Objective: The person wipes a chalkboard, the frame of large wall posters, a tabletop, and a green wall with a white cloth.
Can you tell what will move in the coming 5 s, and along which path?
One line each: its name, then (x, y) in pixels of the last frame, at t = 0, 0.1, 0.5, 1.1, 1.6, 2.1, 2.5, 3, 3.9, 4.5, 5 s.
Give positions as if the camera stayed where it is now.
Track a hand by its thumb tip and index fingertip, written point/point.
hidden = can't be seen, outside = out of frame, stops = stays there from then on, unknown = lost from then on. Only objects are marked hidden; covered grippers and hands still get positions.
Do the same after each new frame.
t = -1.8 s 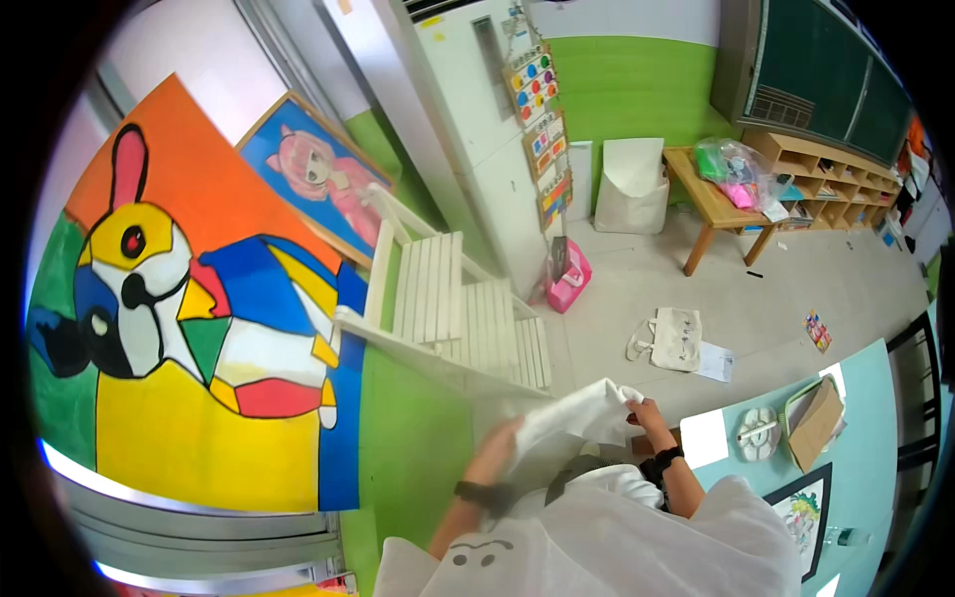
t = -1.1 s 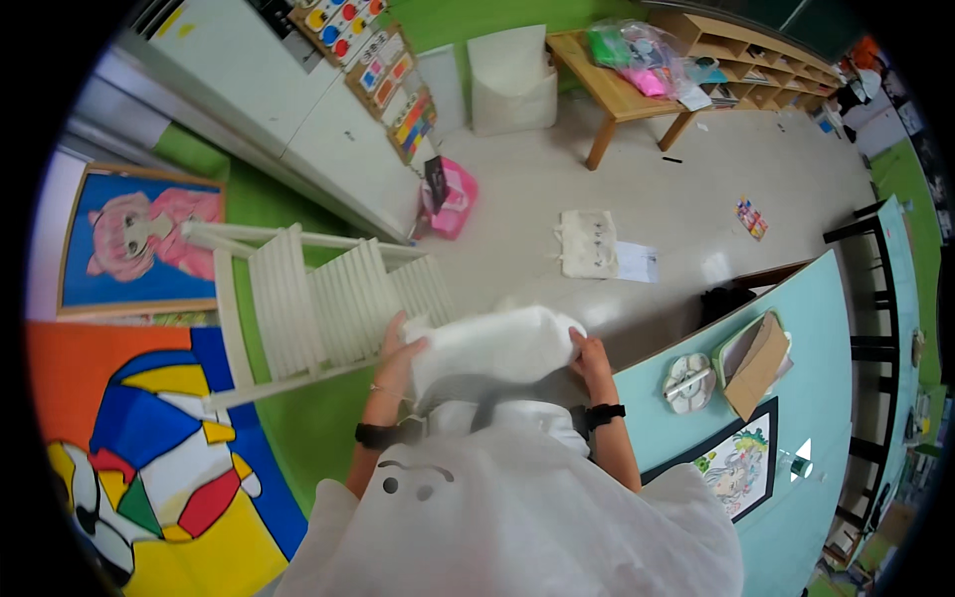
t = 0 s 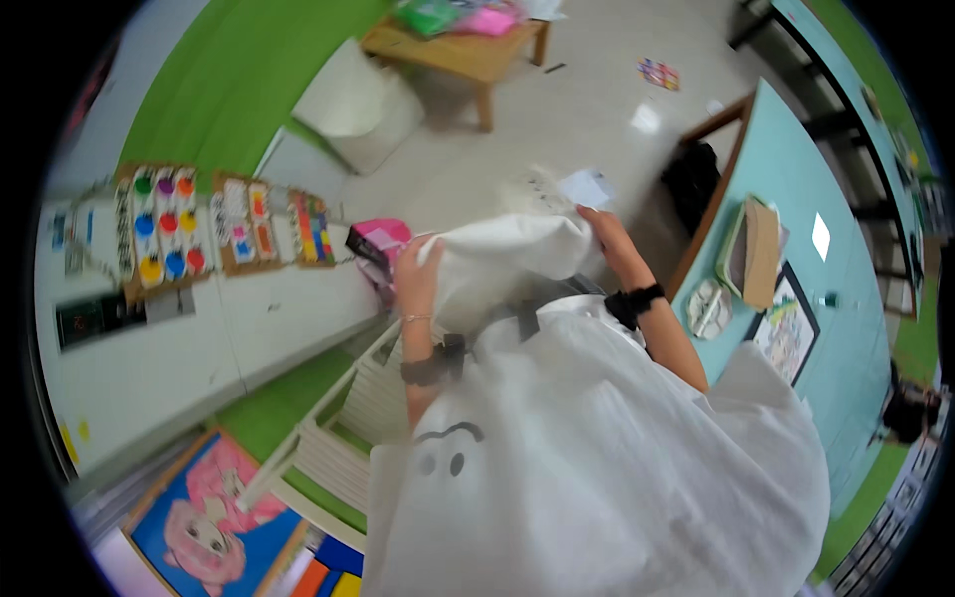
white cloth: (504, 254) (531, 228) (671, 174) (787, 181) (739, 160) (756, 147) (780, 133) (798, 138) (828, 96) (842, 78) (856, 116)
left hand: (443, 245)/(434, 239) (470, 217)/(462, 213) (624, 133)/(614, 130) (749, 142)/(743, 135) (731, 125)/(728, 123) (759, 114)/(755, 113) (776, 105)/(774, 104) (792, 113)/(791, 114) (821, 73)/(821, 74) (826, 54)/(827, 55) (852, 106)/(850, 100)
right hand: (585, 210)/(577, 223) (604, 197)/(593, 210) (739, 193)/(725, 186) (800, 184)/(803, 196) (734, 156)/(752, 188) (755, 152)/(760, 193) (788, 139)/(790, 171) (806, 144)/(808, 171) (839, 122)/(835, 122) (860, 98)/(856, 96) (863, 127)/(863, 133)

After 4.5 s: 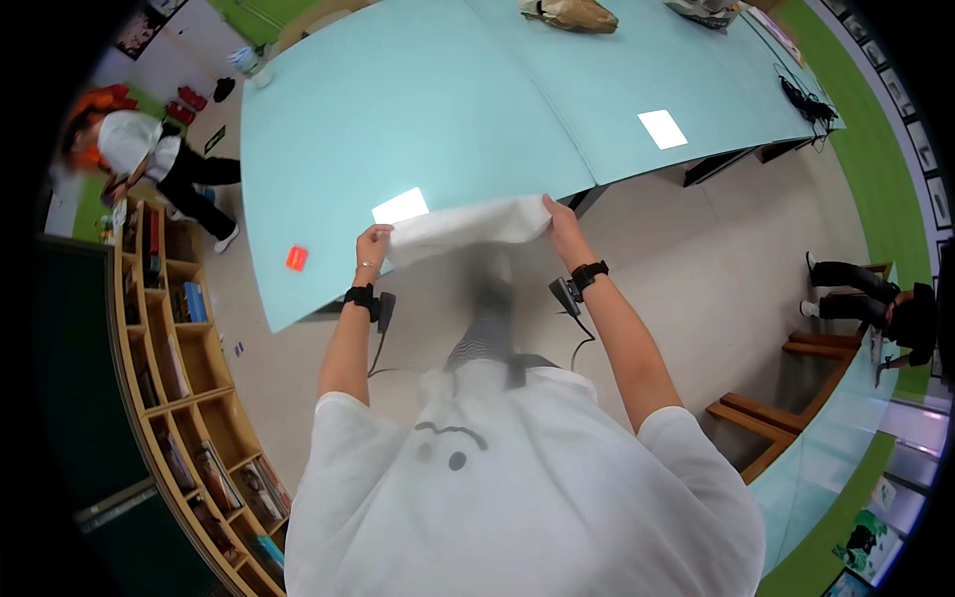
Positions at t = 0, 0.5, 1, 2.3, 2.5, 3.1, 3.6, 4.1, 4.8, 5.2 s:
white cloth: (466, 228) (577, 176) (587, 105) (652, 155) (656, 144) (681, 83) (676, 78) (665, 98) (586, 184) (612, 133)
left hand: (385, 231)/(391, 229) (549, 185)/(534, 159) (574, 108)/(553, 84) (637, 163)/(619, 138) (641, 154)/(624, 129) (671, 86)/(652, 64) (669, 80)/(649, 58) (661, 117)/(654, 110) (586, 221)/(573, 226) (565, 115)/(551, 104)
right hand: (546, 197)/(533, 200) (609, 170)/(619, 174) (596, 100)/(607, 89) (669, 157)/(665, 149) (675, 150)/(671, 144) (693, 84)/(696, 78) (685, 77)/(688, 72) (651, 83)/(648, 79) (598, 161)/(589, 158) (639, 131)/(634, 127)

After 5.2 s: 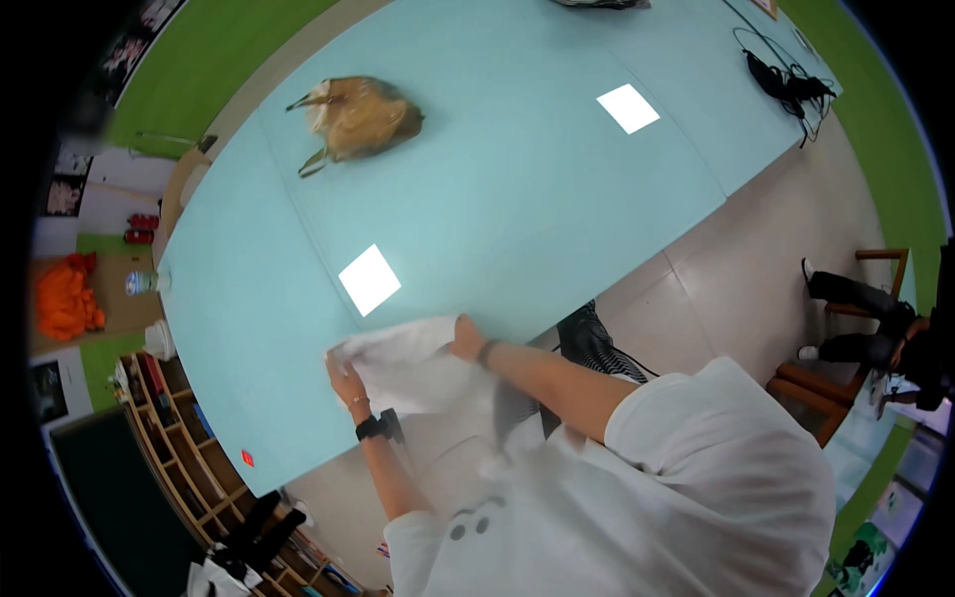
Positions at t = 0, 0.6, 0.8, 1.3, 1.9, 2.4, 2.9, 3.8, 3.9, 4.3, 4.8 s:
white cloth: (406, 363) (539, 146) (647, 160) (739, 237) (526, 237) (526, 285) (517, 182) (517, 251) (517, 249) (526, 259) (469, 166)
left hand: (349, 361)/(332, 352) (564, 142)/(565, 120) (689, 179)/(695, 174) (713, 209)/(722, 204) (483, 301)/(468, 288) (502, 348)/(498, 351) (423, 256)/(415, 255) (415, 289)/(430, 290) (431, 258)/(446, 264) (503, 271)/(503, 301) (447, 173)/(451, 204)
right hand: (443, 344)/(441, 329) (599, 206)/(593, 203) (663, 234)/(668, 234) (731, 277)/(735, 282) (603, 259)/(600, 247) (612, 248)/(602, 253) (617, 110)/(601, 112) (575, 181)/(561, 193) (556, 180)/(548, 195) (547, 234)/(559, 247) (488, 146)/(506, 157)

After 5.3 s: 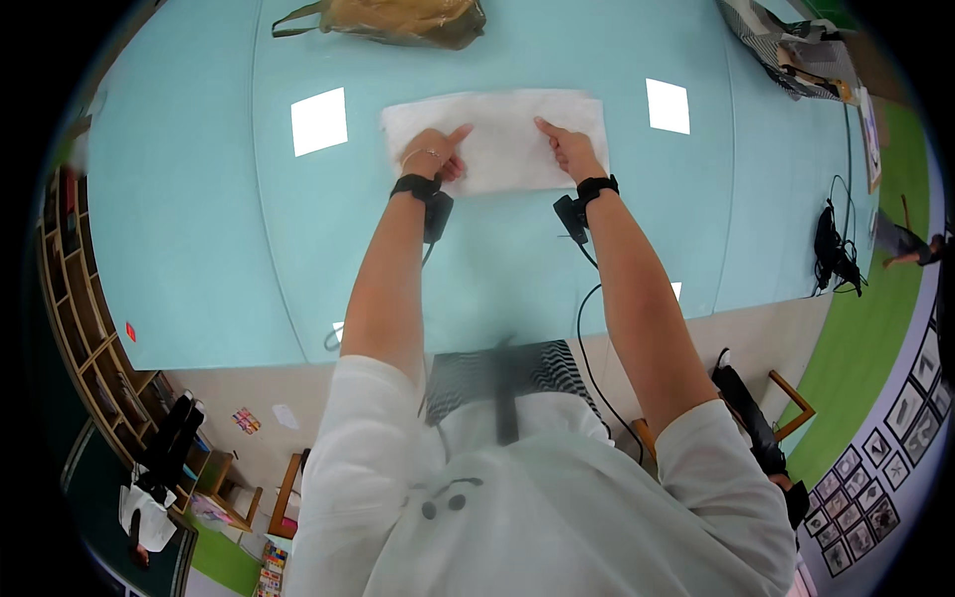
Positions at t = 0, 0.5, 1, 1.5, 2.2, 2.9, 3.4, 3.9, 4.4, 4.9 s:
white cloth: (497, 140) (527, 285) (533, 278) (697, 160) (696, 156) (373, 336) (264, 343) (206, 358) (162, 367) (148, 359)
left hand: (477, 127)/(462, 168) (516, 286)/(496, 306) (511, 289)/(496, 299) (690, 146)/(667, 168) (693, 157)/(676, 179) (368, 350)/(370, 362) (269, 372)/(273, 372) (205, 381)/(211, 383) (161, 384)/(166, 384) (141, 366)/(144, 361)
right hand: (547, 130)/(557, 150) (539, 296)/(537, 282) (558, 273)/(565, 291) (727, 167)/(727, 180) (727, 159)/(722, 179) (371, 307)/(396, 316) (254, 323)/(277, 324) (197, 339)/(215, 346) (156, 350)/(166, 354) (149, 350)/(158, 358)

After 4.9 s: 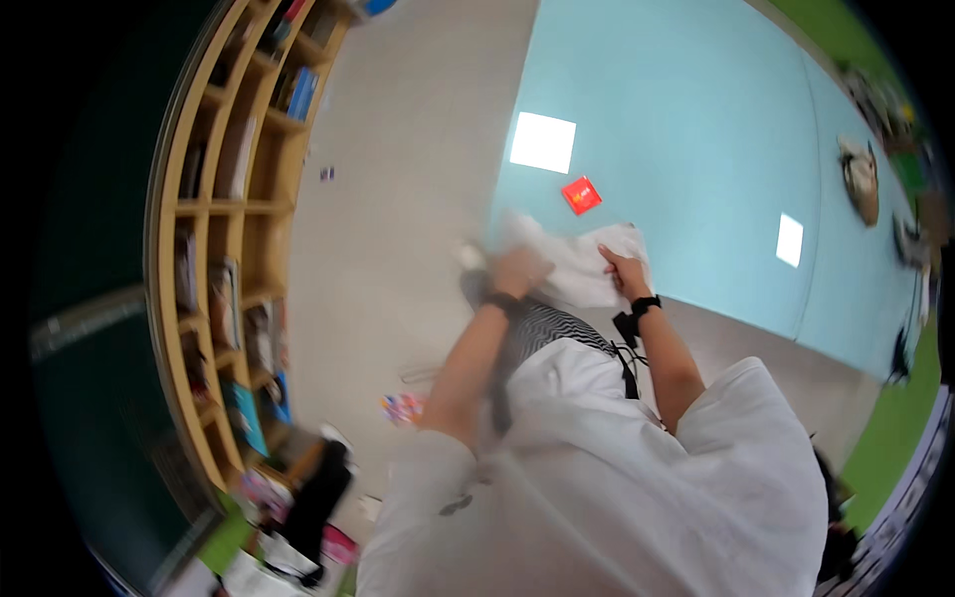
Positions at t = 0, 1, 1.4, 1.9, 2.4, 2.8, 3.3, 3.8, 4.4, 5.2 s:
white cloth: (577, 263) (489, 211) (457, 82) outside outside outside outside outside hidden hidden
left hand: (549, 264)/(532, 261) (453, 191)/(440, 189) (419, 74)/(412, 74) outside unknown
right hand: (603, 252)/(613, 273) (516, 231)/(501, 253) (480, 102)/(471, 106) outside outside outside outside outside unknown

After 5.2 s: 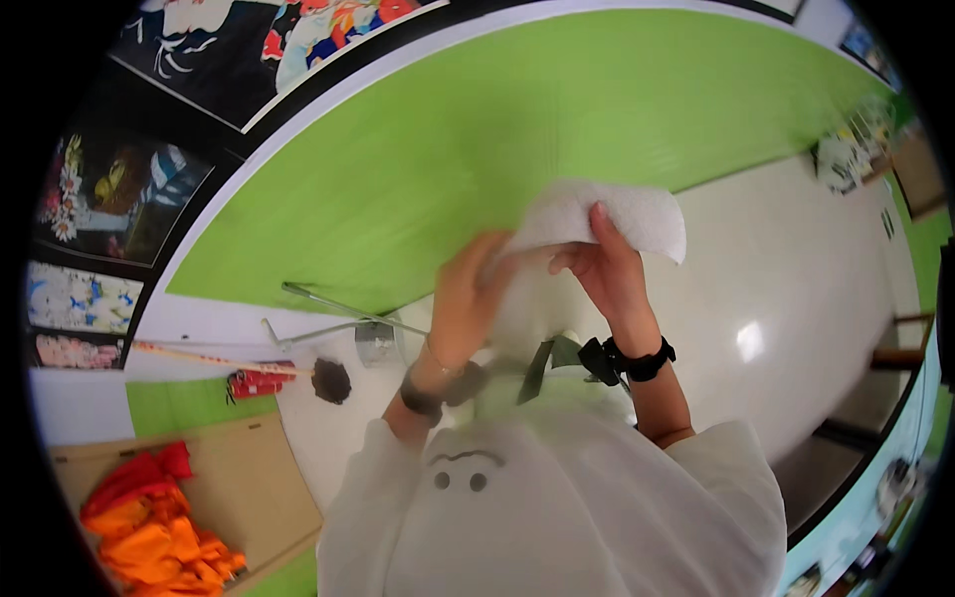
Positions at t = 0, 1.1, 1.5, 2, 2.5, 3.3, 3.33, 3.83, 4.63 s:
white cloth: (585, 221) (349, 155) (352, 136) (520, 47) (550, 47) (326, 170) (324, 170) (376, 134) (492, 91)
left hand: (510, 258)/(507, 240) (313, 197)/(318, 200) (322, 174)/(330, 174) (470, 74)/(470, 79) (506, 72)/(506, 69) (306, 210)/(305, 203) (306, 210)/(305, 201) (340, 166)/(344, 159) (456, 124)/(455, 112)
right hand: (601, 205)/(559, 206) (318, 151)/(324, 174) (323, 122)/(335, 158) (518, 23)/(505, 42) (546, 29)/(533, 44) (302, 155)/(308, 172) (301, 156)/(306, 172) (359, 130)/(365, 150) (529, 56)/(530, 64)

